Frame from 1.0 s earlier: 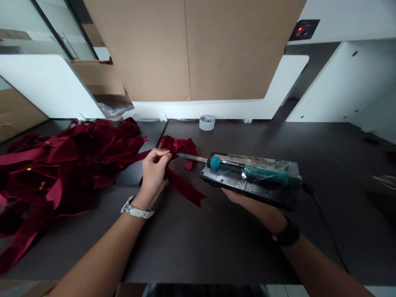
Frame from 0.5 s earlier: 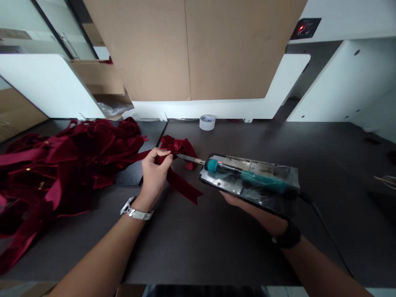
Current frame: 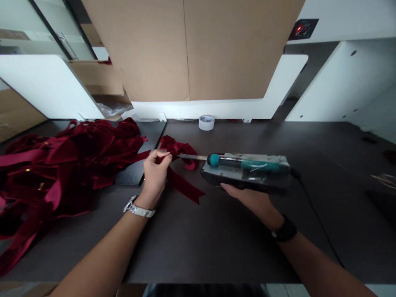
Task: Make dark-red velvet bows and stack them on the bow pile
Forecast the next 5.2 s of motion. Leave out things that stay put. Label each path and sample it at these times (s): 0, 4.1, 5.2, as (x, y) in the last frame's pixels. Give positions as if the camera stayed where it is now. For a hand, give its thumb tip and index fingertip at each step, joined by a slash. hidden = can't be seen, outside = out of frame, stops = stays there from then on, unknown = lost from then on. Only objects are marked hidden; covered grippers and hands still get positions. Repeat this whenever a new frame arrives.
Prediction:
dark-red velvet bow: hidden outside (195, 206)
left hand: (168, 154)/(165, 157) outside (196, 228)/(202, 209)

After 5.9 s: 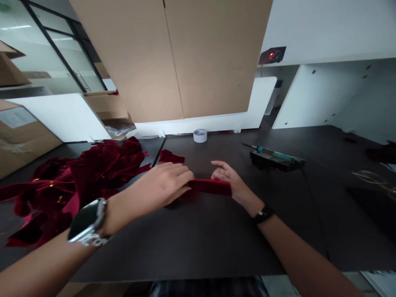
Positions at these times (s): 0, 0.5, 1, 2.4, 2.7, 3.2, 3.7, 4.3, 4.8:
dark-red velvet bow: (193, 186) (196, 202) (196, 197) stops
short dark-red velvet strip: hidden hidden hidden (169, 154) (169, 171) (172, 171) (183, 179) (193, 187) (192, 187)
short dark-red velvet strip: hidden hidden hidden (198, 182) (195, 183) (191, 170) (191, 160) stops
left hand: (189, 185)/(189, 187) (200, 204)/(200, 198) (177, 160)/(178, 160) (169, 153)/(164, 153) (171, 163)/(170, 171) (171, 167)/(170, 175) (187, 179)/(184, 181) (198, 196)/(198, 188) (196, 190)/(198, 190)
right hand: (214, 174)/(212, 164) (215, 170)/(216, 172) (221, 165)/(221, 168) (210, 177)/(208, 178) (204, 189)/(199, 185) (195, 179)/(191, 174) (194, 189)/(181, 183) (200, 185)/(203, 188) (200, 184)/(202, 186)

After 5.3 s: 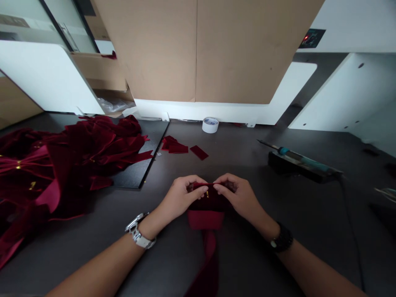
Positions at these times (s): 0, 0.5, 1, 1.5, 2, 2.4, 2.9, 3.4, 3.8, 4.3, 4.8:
dark-red velvet bow: (206, 200) (206, 200) (206, 200) (207, 196) (205, 202) (205, 200) (207, 201) (205, 209) (206, 206) (208, 202) (209, 202)
short dark-red velvet strip: (205, 186) (216, 181) (217, 181) (236, 166) (214, 190) (215, 190) (221, 194) (215, 195) (213, 190) stops
left hand: (208, 188)/(208, 189) (209, 184)/(210, 190) (210, 184)/(212, 193) (204, 208)/(206, 189) (201, 204)/(204, 197) (209, 197)/(206, 190) (204, 202)/(207, 190) (212, 201)/(208, 196) (213, 209)/(208, 197) (212, 206)/(206, 192) (211, 205)/(205, 190)
right hand: (214, 186)/(214, 186) (213, 189)/(218, 178) (224, 179)/(214, 180) (233, 169)/(234, 171) (213, 197)/(209, 194) (213, 197)/(210, 192) (218, 205)/(213, 199) (211, 207)/(212, 207) (211, 197)/(210, 198) (212, 190)/(213, 195) (213, 188)/(215, 193)

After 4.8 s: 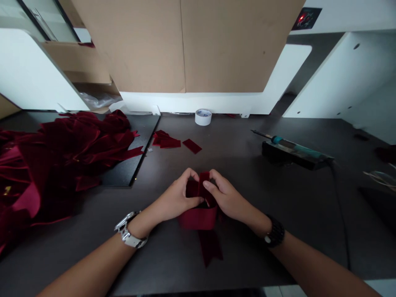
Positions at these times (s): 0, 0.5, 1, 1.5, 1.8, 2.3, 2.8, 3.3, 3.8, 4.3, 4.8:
dark-red velvet bow: (200, 196) (205, 193) (201, 205) (195, 183) (191, 182) (192, 186) (195, 190) (198, 191) (202, 191) (203, 191) (197, 178)
short dark-red velvet strip: (204, 181) (206, 179) (200, 179) (195, 180) (190, 181) (192, 189) (196, 191) (200, 185) (205, 187) (205, 188) hidden
left hand: (203, 199)/(197, 184) (198, 194)/(205, 181) (205, 197)/(201, 195) (193, 179)/(191, 183) (192, 175)/(187, 181) (194, 177)/(183, 184) (200, 181)/(193, 185) (203, 185)/(202, 188) (206, 188)/(206, 192) (206, 189)/(202, 190) (196, 177)/(189, 180)
right hand: (204, 181)/(207, 186) (202, 181)/(207, 186) (205, 198)/(198, 199) (200, 188)/(198, 184) (197, 200)/(189, 194) (204, 189)/(191, 184) (204, 193)/(199, 196) (202, 187)/(204, 192) (205, 188)/(211, 187) (205, 189)/(212, 188) (232, 158)/(237, 158)

